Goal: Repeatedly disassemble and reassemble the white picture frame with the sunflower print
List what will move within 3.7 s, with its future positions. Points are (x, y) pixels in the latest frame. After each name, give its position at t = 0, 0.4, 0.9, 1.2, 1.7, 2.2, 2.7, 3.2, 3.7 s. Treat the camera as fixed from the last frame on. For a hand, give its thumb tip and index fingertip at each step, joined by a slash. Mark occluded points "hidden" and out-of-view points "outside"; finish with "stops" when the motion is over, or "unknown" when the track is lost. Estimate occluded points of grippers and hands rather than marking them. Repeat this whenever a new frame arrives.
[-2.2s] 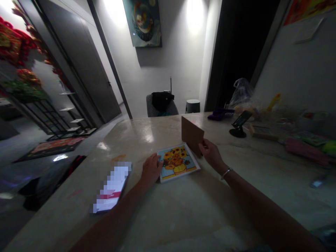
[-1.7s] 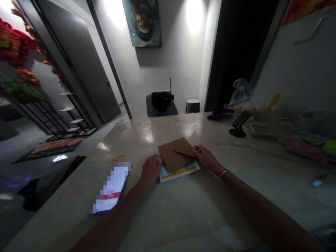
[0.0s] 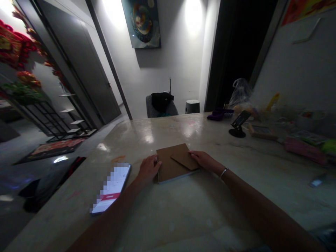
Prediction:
left hand: (159, 162)/(158, 156) (160, 160)/(160, 155) (162, 163)/(160, 157) (162, 178)/(158, 158) (162, 179)/(159, 158) (161, 171)/(159, 158) (158, 164)/(160, 160) (158, 160)/(157, 146) (164, 166)/(164, 150)
right hand: (191, 155)/(187, 152) (190, 153)/(186, 150) (193, 155)/(187, 153) (193, 164)/(187, 155) (192, 169)/(186, 154) (192, 162)/(187, 154) (191, 157)/(189, 160) (194, 153)/(192, 139) (192, 157)/(189, 142)

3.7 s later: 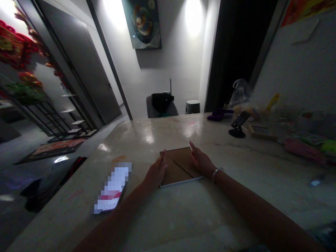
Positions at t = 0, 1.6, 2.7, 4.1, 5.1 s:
white picture frame: (180, 167) (175, 157) (178, 162) (179, 166) (181, 157)
left hand: (165, 166)/(165, 150) (168, 159)/(165, 152) (166, 160)/(163, 152) (160, 154)/(164, 169) (170, 160)/(169, 156)
right hand: (192, 157)/(190, 142) (182, 161)/(178, 153) (192, 153)/(191, 145) (194, 149)/(195, 163) (199, 142)/(194, 137)

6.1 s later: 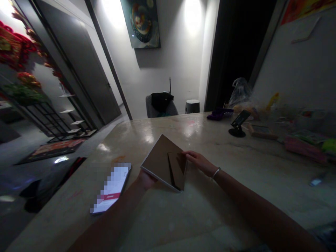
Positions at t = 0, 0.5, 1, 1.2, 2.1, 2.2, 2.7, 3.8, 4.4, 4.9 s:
white picture frame: (164, 164) (176, 162) (178, 164) (179, 165) (180, 167) (181, 167) (180, 167) (178, 170) (177, 169) (182, 163)
brown backing board with stand: (165, 162) (176, 161) (178, 163) (179, 165) (180, 167) (180, 167) (180, 166) (177, 169) (177, 168) (182, 159)
left hand: (156, 155)/(166, 155) (162, 158)/(168, 156) (159, 157)/(160, 150) (160, 160)/(163, 153) (162, 164)/(164, 158) (163, 164)/(165, 158) (162, 163)/(164, 157) (158, 155)/(159, 154) (158, 155)/(161, 153) (170, 164)/(173, 158)
right hand: (186, 155)/(181, 154) (191, 151)/(190, 147) (193, 153)/(190, 147) (194, 155)/(189, 149) (185, 170)/(181, 161) (187, 168)/(182, 161) (186, 165)/(184, 165) (185, 170)/(183, 165) (185, 170)/(183, 166) (189, 161)/(188, 159)

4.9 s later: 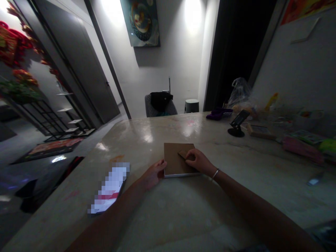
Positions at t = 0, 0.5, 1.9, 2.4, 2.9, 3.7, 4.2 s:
white picture frame: (182, 162) (182, 161) hidden (174, 166) stops
brown backing board with stand: (181, 159) (182, 157) (176, 155) (195, 141) (200, 143) stops
left hand: (169, 164)/(172, 158) (168, 172)/(173, 159) unknown
right hand: (188, 161)/(187, 159) (188, 160)/(187, 157) (184, 158)/(185, 156) (196, 145)/(194, 144) (205, 148)/(205, 143) (188, 156)/(186, 155) (185, 162)/(184, 158)

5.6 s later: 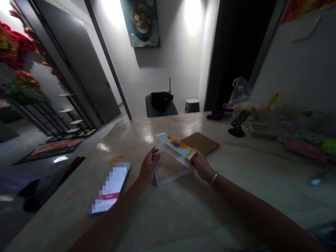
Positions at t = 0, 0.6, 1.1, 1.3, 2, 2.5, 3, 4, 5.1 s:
brown backing board with stand: (200, 143) (200, 143) (200, 143) (200, 143) (200, 143) (200, 143) (200, 144) hidden (177, 151)
sunflower print: (176, 147) (171, 156) (173, 161) (173, 162) (173, 163) (173, 164) stops
left hand: (159, 154)/(157, 147) (160, 158)/(160, 155) (160, 161)/(155, 149) (158, 162)/(157, 154) (155, 163)/(157, 160) (155, 163)/(159, 157) (155, 164)/(161, 158) (154, 164)/(160, 158) (158, 161)/(158, 154)
right hand: (187, 154)/(186, 150) (188, 153)/(187, 150) (188, 158)/(188, 157) (188, 159)/(187, 160) (188, 161)/(186, 159) (186, 163)/(183, 155) (194, 149)/(191, 146) unknown

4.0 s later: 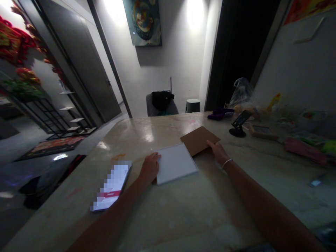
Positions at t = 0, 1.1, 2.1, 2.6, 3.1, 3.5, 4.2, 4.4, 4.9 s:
brown backing board with stand: hidden (178, 151) (175, 161) (176, 158) (177, 158) (177, 158) (178, 156) (178, 157) (177, 159)

